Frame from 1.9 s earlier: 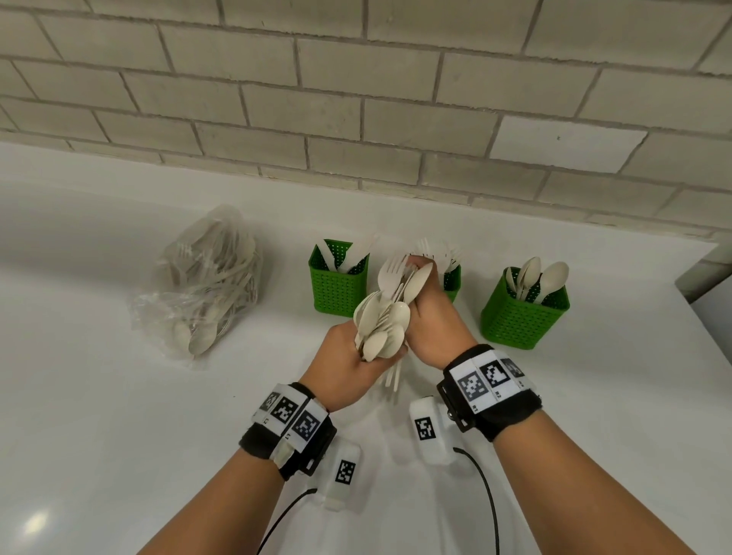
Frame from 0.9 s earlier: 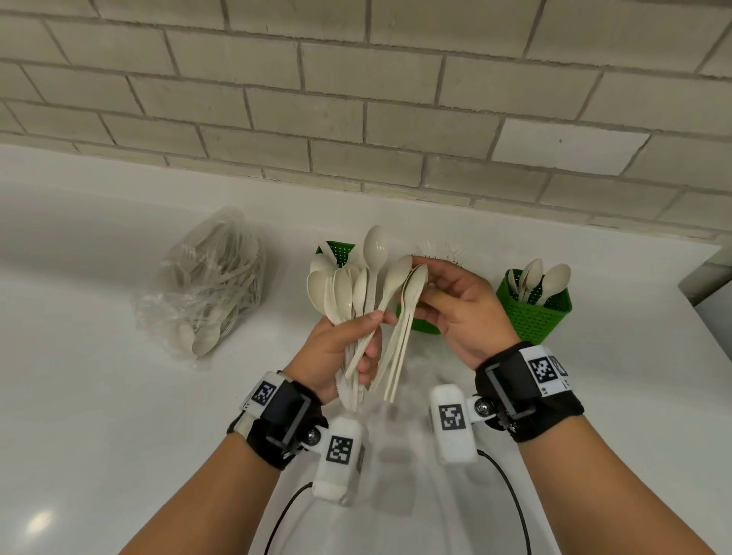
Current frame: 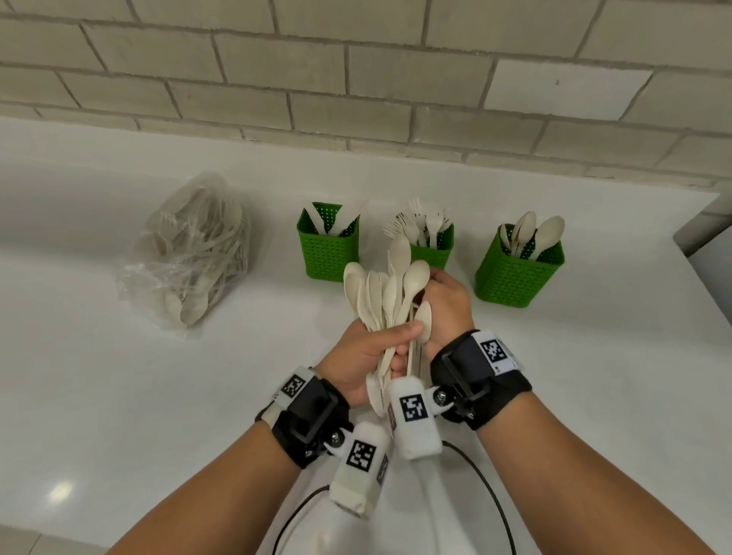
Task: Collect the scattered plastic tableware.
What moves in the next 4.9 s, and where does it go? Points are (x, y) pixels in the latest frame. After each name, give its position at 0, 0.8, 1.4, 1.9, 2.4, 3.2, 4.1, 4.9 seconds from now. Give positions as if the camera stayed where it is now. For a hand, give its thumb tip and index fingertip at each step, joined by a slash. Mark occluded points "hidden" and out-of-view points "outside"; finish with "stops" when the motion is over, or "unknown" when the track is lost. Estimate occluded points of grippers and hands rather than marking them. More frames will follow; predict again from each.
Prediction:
bundle of mixed white plastic cutlery: (381, 311) (383, 288) (371, 284) (385, 280) (402, 295) (363, 292) (390, 268) (376, 270)
bunch of white plastic spoons: (420, 332) (432, 310) (431, 289) (447, 278) (454, 243) (473, 261) (419, 287) (410, 306)
left hand: (421, 328)/(411, 336) (413, 320)/(414, 313) (406, 288)/(412, 302) (414, 297)/(417, 305) (416, 307)/(408, 290) (399, 305)/(401, 301) (429, 289)/(426, 279) (417, 294)/(415, 274)
right hand: (408, 284)/(402, 274) (419, 268)/(408, 283) (416, 258)/(408, 254) (434, 235)/(431, 245) (423, 222)/(440, 229) (465, 219)/(485, 223) (404, 302)/(400, 271) (391, 319)/(391, 321)

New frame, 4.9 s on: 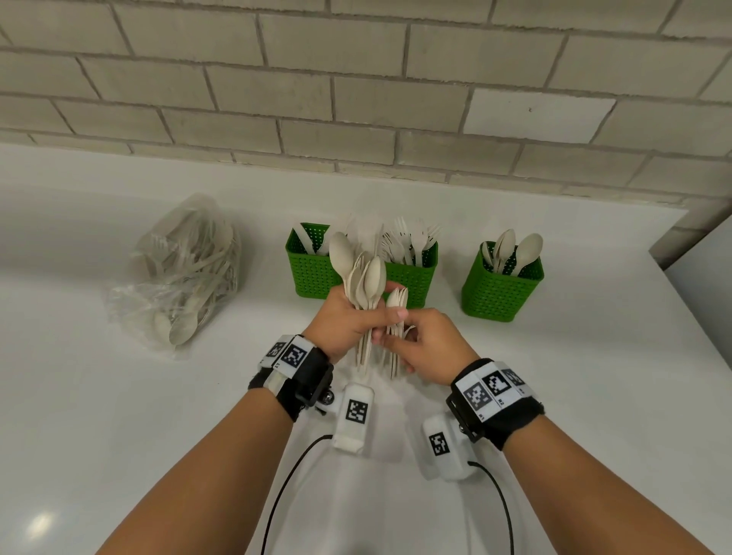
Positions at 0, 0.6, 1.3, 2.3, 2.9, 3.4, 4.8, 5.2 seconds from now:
bunch of white plastic spoons: (396, 323) (435, 300) (500, 242) hidden hidden hidden hidden hidden
white plastic spoon: hidden hidden hidden (406, 283) (534, 242) (517, 231) hidden hidden
white plastic knife: hidden hidden hidden hidden (378, 275) (384, 274) (383, 302) (365, 304)
left hand: (402, 311)/(400, 291) (397, 301)/(395, 287) (406, 287)/(413, 284) (394, 283)/(402, 283) (393, 291)/(394, 298) (400, 287)/(402, 291) (391, 281)/(400, 299) (374, 307)/(369, 325)
right hand: (377, 336)/(377, 338) (414, 313)/(419, 314) (483, 244)/(495, 227) (422, 250)/(417, 232) (543, 224)/(552, 201) (525, 232)/(517, 228) (385, 269)/(404, 265) (367, 275)/(380, 272)

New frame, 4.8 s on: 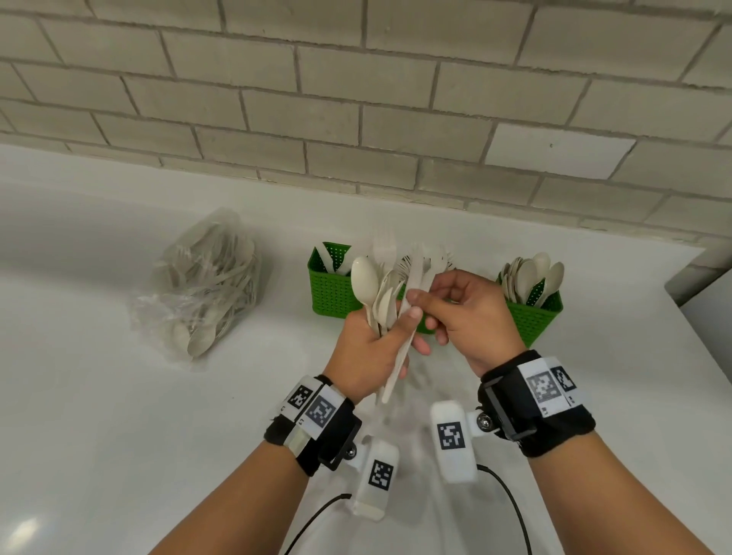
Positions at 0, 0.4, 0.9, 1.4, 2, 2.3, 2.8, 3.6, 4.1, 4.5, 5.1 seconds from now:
bundle of mixed white plastic cutlery: (382, 307) (372, 313) (317, 297) (261, 277) (258, 288) (267, 286) (279, 293) (295, 298) (307, 283) (320, 287) (310, 275)
white plastic knife: (406, 326) (386, 327) (339, 318) (334, 250) hidden hidden hidden hidden hidden hidden hidden
bunch of white plastic forks: hidden hidden hidden hidden hidden (282, 302) (302, 311) (360, 252) (362, 278) (353, 305) (338, 298)
left hand: (416, 306)/(423, 324) (395, 330)/(390, 349) (343, 306)/(341, 339) (290, 283)/(302, 284) (280, 280)/(309, 297) (281, 264)/(313, 294) (286, 265)/(325, 280) (318, 301)/(338, 306) (334, 292)/(345, 295) (340, 302)/(352, 305) (347, 309)/(344, 289)
right hand: (409, 293)/(427, 290) (389, 298)/(403, 296) (349, 282)/(348, 279) (342, 224)/(344, 241) (316, 246)/(311, 256) (286, 288)/(271, 276) (301, 299)/(294, 310) (328, 251)/(331, 261) (353, 258)/(348, 267) (333, 334)/(345, 305) (326, 323)/(321, 296)

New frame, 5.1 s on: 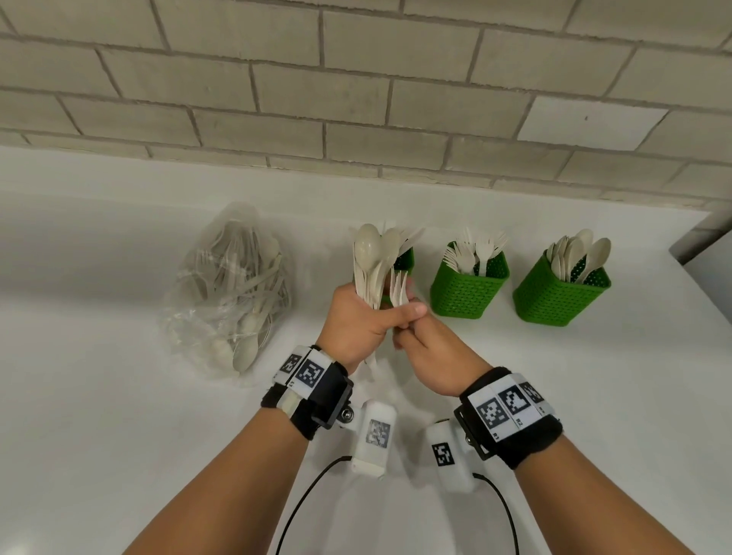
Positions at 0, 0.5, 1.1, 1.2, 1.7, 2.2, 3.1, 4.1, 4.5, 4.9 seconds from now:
bundle of mixed white plastic cutlery: (373, 275) (379, 289) (388, 298) (384, 302) (374, 302) (380, 292) (376, 284) (375, 284) (368, 289) (379, 287)
bunch of white plastic forks: (399, 295) (403, 328) (406, 333) (423, 317) (490, 231) hidden hidden hidden hidden hidden
small bunch of white plastic spoons: hidden hidden hidden hidden hidden hidden (400, 312) (451, 298) (442, 295) (412, 304)
left hand: (420, 308)/(411, 286) (411, 327)/(411, 306) (416, 336)/(411, 321) (410, 331)/(407, 317) (397, 320)/(398, 321) (412, 312)/(411, 314) (382, 268)/(415, 313) (395, 285)/(399, 298) (381, 290)/(396, 301) (418, 307)/(414, 291)
right hand: (391, 323)/(377, 294) (395, 342)/(396, 351) (399, 346)/(398, 349) (412, 329)/(411, 329) (480, 247)/(489, 252) (453, 259)/(455, 251) (398, 290)/(399, 285) (437, 267)/(437, 277) (443, 264)/(437, 261) (395, 316)/(390, 288)

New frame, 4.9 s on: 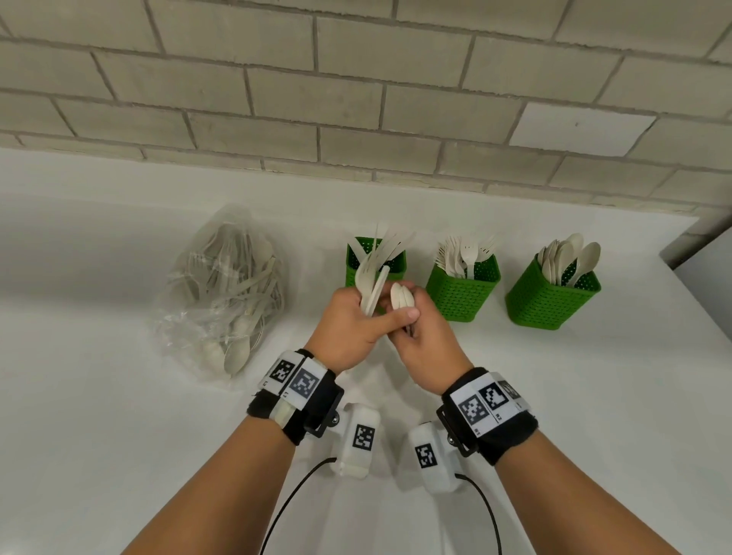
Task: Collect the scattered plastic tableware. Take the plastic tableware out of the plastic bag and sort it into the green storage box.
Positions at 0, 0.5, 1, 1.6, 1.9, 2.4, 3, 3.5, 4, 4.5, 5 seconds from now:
bundle of mixed white plastic cutlery: (371, 289) (392, 294) (440, 307) (466, 299) (476, 284) (480, 314) hidden hidden hidden hidden hidden
small bunch of white plastic spoons: (404, 307) (421, 327) (630, 237) (565, 263) hidden hidden hidden hidden hidden hidden hidden
white plastic fork: (365, 286) (388, 292) (435, 304) (460, 297) (471, 287) (475, 309) (459, 315) (446, 244) (463, 238) hidden hidden
white plastic knife: (376, 294) (396, 299) (444, 311) (470, 302) (482, 289) (486, 324) (491, 325) (502, 309) (520, 309) (505, 306) (373, 239)
left hand: (409, 309)/(405, 294) (428, 311)/(424, 299) (469, 317)/(466, 310) (493, 309)/(489, 303) (490, 294)/(499, 300) (486, 302)/(502, 332) (476, 314)/(491, 331) (459, 246)/(464, 245) (465, 226)/(462, 226) (494, 258)/(496, 247) (364, 198)/(367, 184)
right hand: (386, 318)/(381, 290) (411, 333)/(419, 342) (624, 237)/(624, 232) (578, 273)/(569, 242) (573, 256)/(559, 245) (502, 299)/(501, 288) (501, 324)/(496, 306) (513, 324)/(515, 319) (528, 329)/(533, 324) (498, 310)/(502, 302) (466, 317)/(464, 303)

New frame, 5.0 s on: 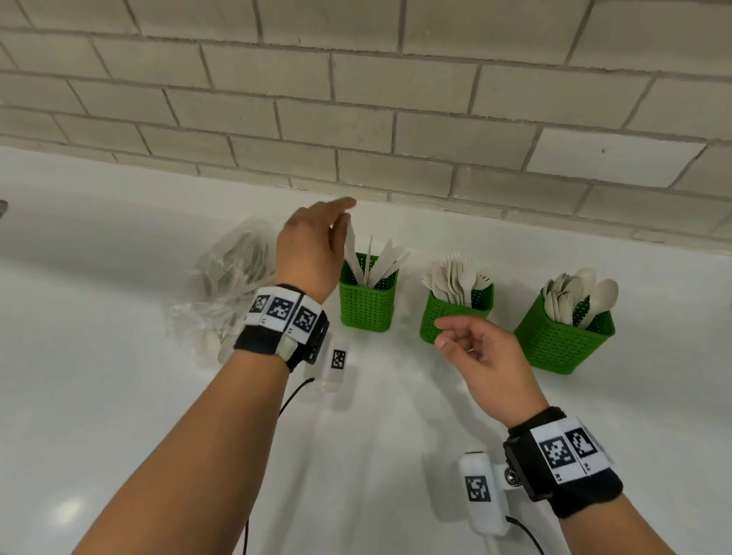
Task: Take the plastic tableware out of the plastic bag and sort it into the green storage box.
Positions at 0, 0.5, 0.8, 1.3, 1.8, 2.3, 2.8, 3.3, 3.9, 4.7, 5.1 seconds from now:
clear plastic bag of cutlery: (226, 286) (226, 286) (237, 275) (236, 289) (264, 351) (439, 453) (427, 454) (485, 505) (472, 471) (470, 469) (502, 468)
left hand: (342, 215)/(351, 202) (363, 248)/(360, 220) (273, 283)/(247, 262) (215, 283)/(200, 271) (213, 389)/(221, 333) (390, 418)/(398, 430) (407, 434)/(401, 446) (520, 313)/(562, 296) (470, 250)/(446, 311) (493, 232)/(478, 296) (550, 291)/(512, 308)
right hand: (438, 342)/(436, 327) (432, 350)/(428, 333) (401, 360)/(396, 345) (232, 283)/(282, 287) (268, 391)/(304, 350) (449, 494)/(465, 451) (429, 497)/(458, 409) (542, 339)/(515, 359) (577, 328)/(587, 358) (509, 332)/(522, 383) (570, 307)/(548, 352)

